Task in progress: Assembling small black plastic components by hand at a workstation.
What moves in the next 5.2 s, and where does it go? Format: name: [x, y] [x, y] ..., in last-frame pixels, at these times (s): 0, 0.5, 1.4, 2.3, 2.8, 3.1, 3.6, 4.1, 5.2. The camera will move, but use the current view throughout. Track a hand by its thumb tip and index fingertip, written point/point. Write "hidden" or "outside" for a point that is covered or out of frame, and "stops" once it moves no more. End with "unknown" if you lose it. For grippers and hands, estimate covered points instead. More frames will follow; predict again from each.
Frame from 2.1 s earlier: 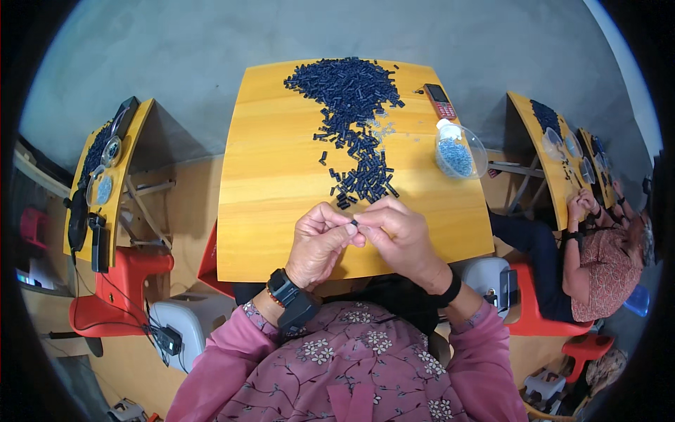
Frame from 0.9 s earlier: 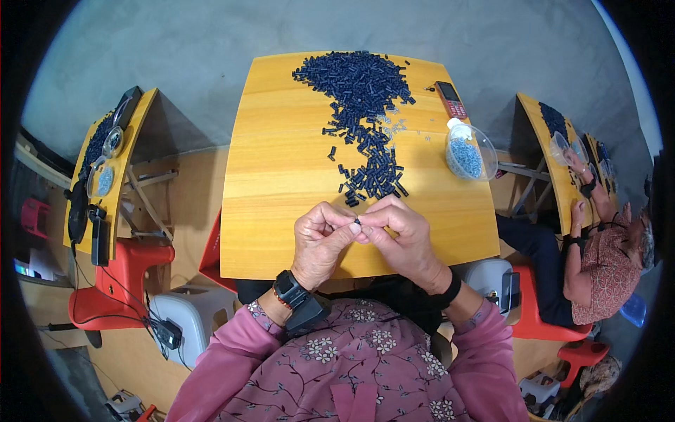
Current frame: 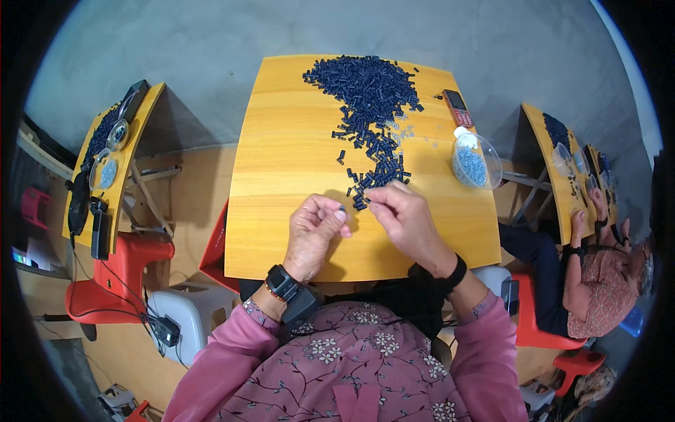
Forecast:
small black plastic sleeve: [342, 209] [332, 199] [340, 204] [342, 204] [343, 205] [342, 205] [340, 206] [345, 207] [348, 209]
right hand: [376, 206]/[370, 196] [356, 192]/[359, 191] [352, 197]/[349, 194] [353, 197]/[349, 194] [354, 201]/[353, 198] [351, 199]/[353, 195] [349, 200]/[349, 198] [352, 200]/[354, 198] [345, 222]/[343, 201]

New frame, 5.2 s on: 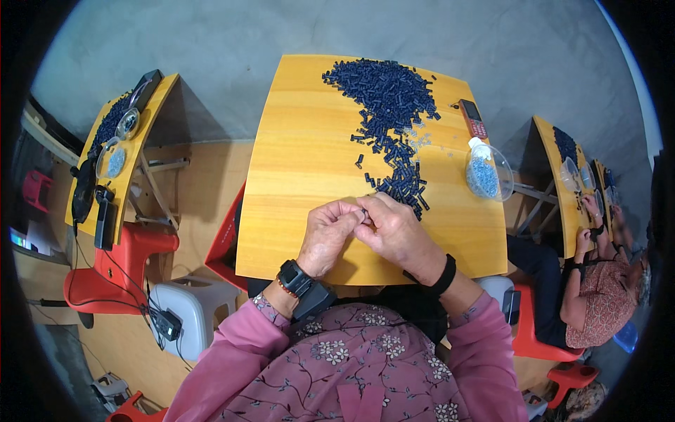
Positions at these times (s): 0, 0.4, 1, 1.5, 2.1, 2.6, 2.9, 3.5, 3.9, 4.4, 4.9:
small black plastic sleeve: [364, 213] [361, 211] [361, 214] [360, 212] [358, 210] [297, 209] [265, 208] [199, 206] hidden hidden hidden
left hand: [359, 213]/[364, 215] [356, 210]/[360, 213] [356, 214]/[362, 216] [358, 215]/[361, 220] [353, 212]/[357, 215] [356, 214]/[359, 219] [355, 210]/[360, 214] [203, 209]/[200, 209] [207, 228]/[202, 225] [311, 220]/[311, 212] [383, 232]/[385, 224]
right hand: [360, 226]/[360, 205] [356, 225]/[360, 202] [361, 226]/[362, 202] [360, 225]/[361, 205] [357, 222]/[358, 199] [360, 225]/[365, 216] [358, 222]/[360, 203] [400, 216]/[396, 205] [390, 218]/[388, 217] [389, 228]/[391, 223] [390, 233]/[389, 230]

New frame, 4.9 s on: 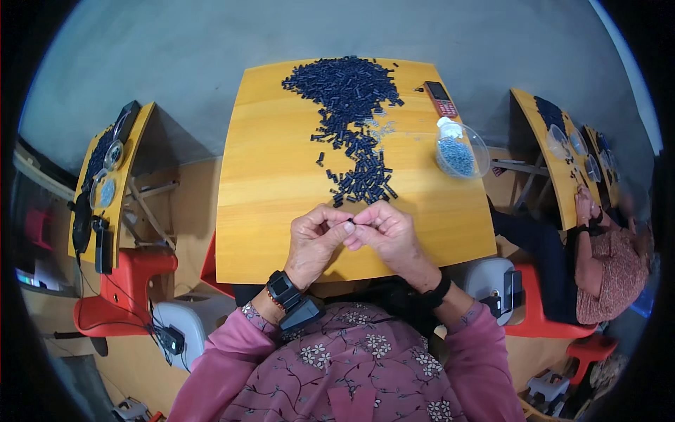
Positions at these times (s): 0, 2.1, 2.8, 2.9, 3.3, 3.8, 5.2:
small black plastic sleeve: [350, 220] [333, 202] [331, 200] [329, 201] [319, 194] [310, 191] [300, 188]
left hand: [349, 225]/[351, 218] [331, 205]/[337, 201] [328, 202]/[334, 199] [327, 203]/[334, 198] [320, 198]/[325, 191] [309, 193]/[310, 186] [299, 192]/[299, 186]
right hand: [356, 226]/[356, 223] [339, 198]/[338, 192] [349, 194]/[341, 186] [343, 203]/[333, 196] [346, 193]/[340, 186] [356, 189]/[353, 183] [319, 255]/[321, 250]

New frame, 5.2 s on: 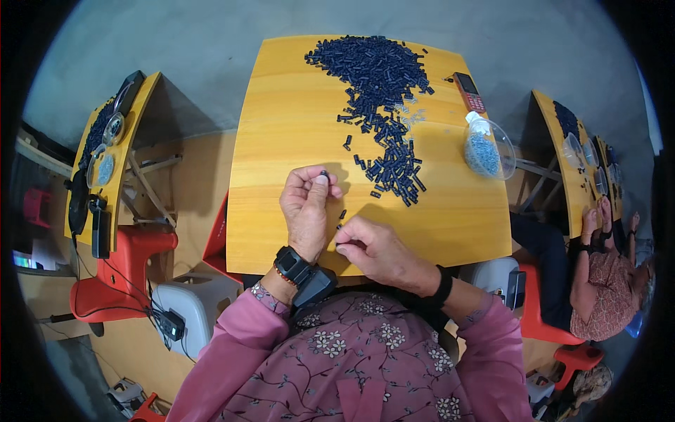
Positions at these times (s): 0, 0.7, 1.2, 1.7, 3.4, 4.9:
small black plastic sleeve: [324, 173] [329, 173] [350, 155] [334, 172] [348, 180] [347, 179]
small black plastic insert: [339, 245] [379, 195] [389, 199] [400, 203] [353, 174] [346, 185]
left hand: [323, 177]/[323, 171] [325, 175]/[327, 169] [347, 158]/[345, 154] [334, 173]/[333, 168] [345, 180]/[348, 177] [338, 178]/[346, 177]
right hand: [341, 247]/[344, 242] [382, 197]/[380, 187] [403, 234]/[403, 229] [402, 205]/[397, 196] [358, 175]/[354, 169] [351, 190]/[349, 173]

